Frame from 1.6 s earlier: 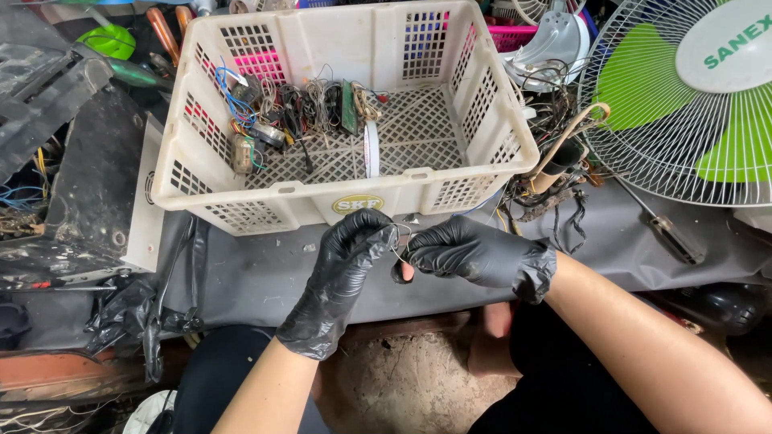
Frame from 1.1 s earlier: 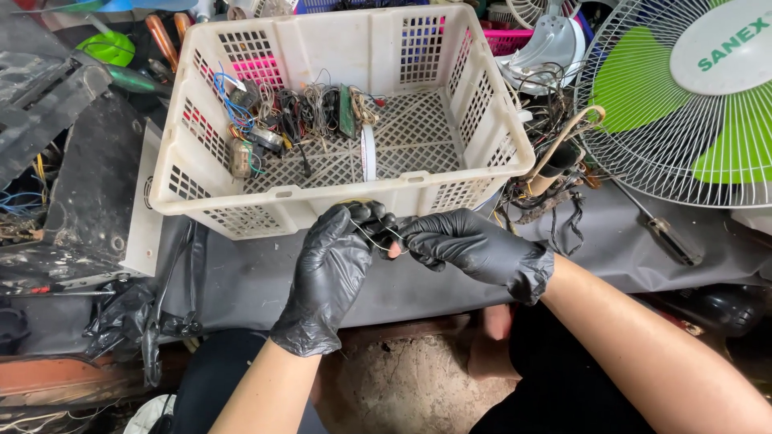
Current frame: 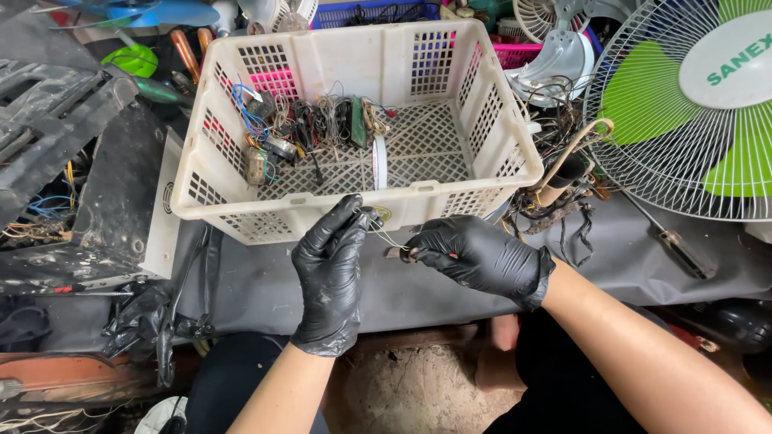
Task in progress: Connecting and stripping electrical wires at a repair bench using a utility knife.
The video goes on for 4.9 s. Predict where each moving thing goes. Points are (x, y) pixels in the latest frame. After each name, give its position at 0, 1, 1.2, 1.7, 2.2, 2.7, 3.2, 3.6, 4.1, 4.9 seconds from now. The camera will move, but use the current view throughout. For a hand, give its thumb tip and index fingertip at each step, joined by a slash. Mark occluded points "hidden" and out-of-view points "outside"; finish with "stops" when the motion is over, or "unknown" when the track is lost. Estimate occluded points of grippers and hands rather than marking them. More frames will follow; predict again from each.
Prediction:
left hand: (366, 223)/(355, 204) (393, 232)/(390, 212) (392, 236)/(390, 219) (373, 224)/(367, 208) (359, 224)/(355, 212) (382, 233)/(378, 200) (391, 239)/(411, 240) (371, 232)/(387, 227) (373, 228)/(381, 217) (355, 222)/(367, 218)
right hand: (413, 250)/(410, 255) (410, 252)/(407, 253) (413, 256)/(408, 260) (410, 261)/(408, 257) (406, 252)/(411, 258) (404, 249)/(420, 267) (425, 257)/(411, 269) (416, 249)/(402, 248) (413, 254)/(399, 243) (422, 261)/(414, 252)

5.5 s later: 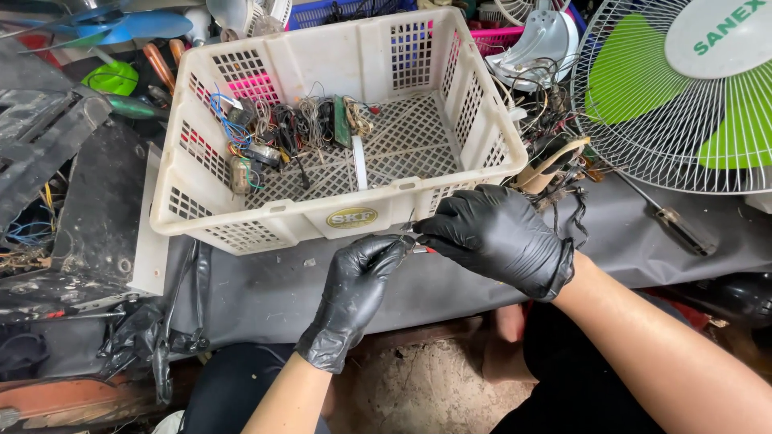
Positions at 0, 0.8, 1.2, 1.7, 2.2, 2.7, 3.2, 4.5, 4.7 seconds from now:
left hand: (409, 244)/(414, 239) (401, 246)/(404, 239) (413, 265)/(420, 248) (395, 252)/(405, 257) (396, 271)/(415, 264) (388, 255)/(398, 272) (396, 265)/(408, 263) (389, 252)/(395, 238) (387, 255)/(398, 244)
right hand: (425, 234)/(429, 232) (425, 230)/(428, 238) (418, 241)/(427, 245) (423, 231)/(427, 230) (433, 204)/(443, 211) (439, 193)/(445, 199) (442, 195)/(451, 203) stops

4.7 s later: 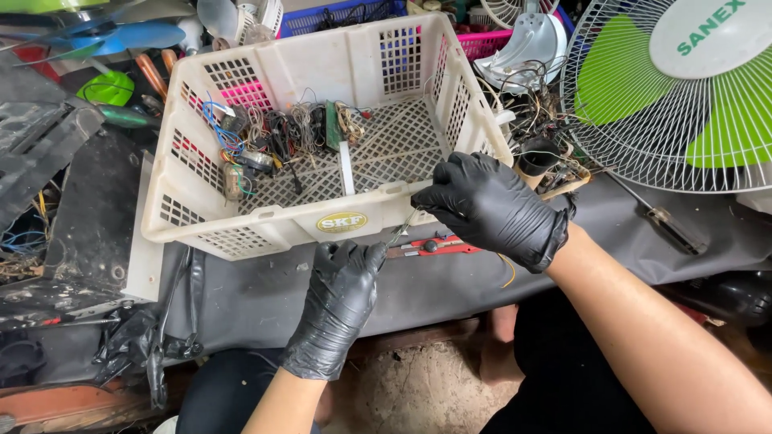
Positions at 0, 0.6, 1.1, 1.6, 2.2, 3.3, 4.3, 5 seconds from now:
thin green and white wires: (402, 229) (402, 243) (380, 244) (391, 241) (369, 238) (363, 249) (340, 251) (358, 230)
left hand: (374, 258)/(386, 247) (404, 265)/(405, 254) (377, 256)/(385, 259) (394, 250)/(398, 252) (369, 241)/(367, 230) (354, 233)/(362, 226) (315, 228)/(312, 217) (367, 244)/(371, 231)
right hand: (425, 199)/(435, 208) (411, 246)/(420, 243) (415, 224)/(415, 222) (415, 224)/(404, 215) (380, 244)/(374, 247) (371, 269)/(374, 281) (376, 286)/(359, 281) (386, 271)/(363, 259)

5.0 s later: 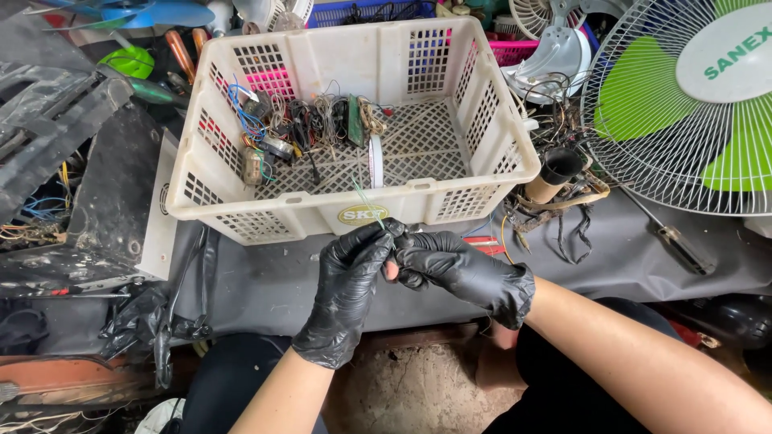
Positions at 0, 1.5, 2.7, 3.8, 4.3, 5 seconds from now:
thin green and white wires: (382, 225) (410, 229) (421, 236) (402, 233) (401, 229) (412, 250)
left hand: (390, 240)/(396, 228) (405, 247)/(407, 239) (411, 250)/(420, 230) (378, 238)/(379, 249) (360, 227)/(368, 226) (406, 262)/(421, 268)
right hand: (408, 268)/(386, 254) (426, 217)/(413, 192) (431, 238)/(431, 246) (429, 220)/(433, 224) (441, 211)/(439, 217) (415, 246)/(414, 250)

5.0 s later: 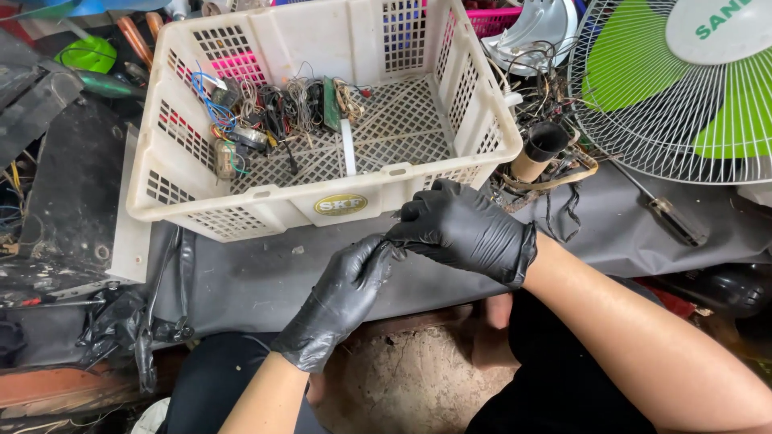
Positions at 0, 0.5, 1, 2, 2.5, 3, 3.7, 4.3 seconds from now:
thin green and white wires: (390, 240) (370, 218) (379, 221) (363, 212) (361, 224) (366, 222) (367, 229) (314, 253)
left hand: (386, 252)/(402, 258) (354, 233)/(367, 242) (373, 239)/(378, 250) (358, 235)/(357, 226) (349, 221)/(354, 215) (373, 232)/(363, 223) (354, 228)/(364, 221) (260, 219)/(283, 228)
right hand: (391, 236)/(391, 240) (387, 219)/(384, 206) (393, 199)/(389, 187) (390, 213)/(379, 220) (373, 228)/(370, 245) (365, 232)/(371, 254) (365, 243)/(376, 261) (359, 273)/(359, 284)

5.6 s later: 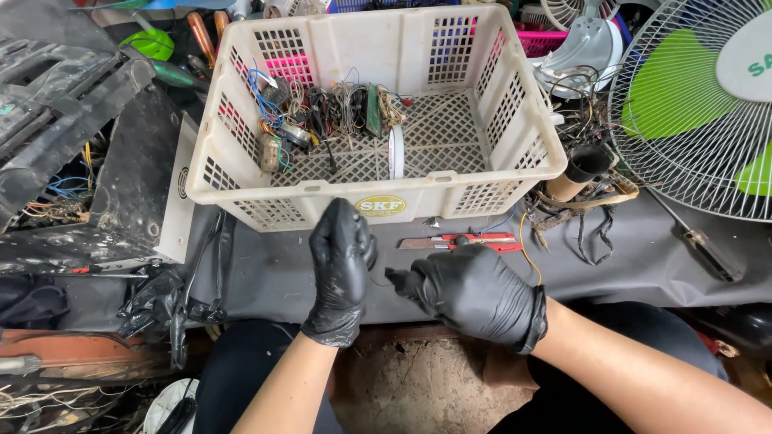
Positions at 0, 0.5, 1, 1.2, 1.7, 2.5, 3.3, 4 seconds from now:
thin green and white wires: (372, 275) (427, 244) (433, 242) (434, 243) (424, 265) (439, 239) (427, 230) (429, 223)
left hand: (345, 197)/(354, 236) (424, 229)/(423, 251) (447, 242)/(447, 269) (440, 245)/(445, 263) (429, 243)/(445, 257) (432, 234)/(442, 250) (422, 250)/(414, 259) (407, 228)/(399, 233)
right hand: (405, 283)/(431, 293) (438, 223)/(439, 211) (434, 231)/(440, 231) (436, 238)/(450, 246) (444, 229)/(464, 244) (454, 220)/(467, 231) (444, 238)/(454, 239) (460, 222)/(458, 222)

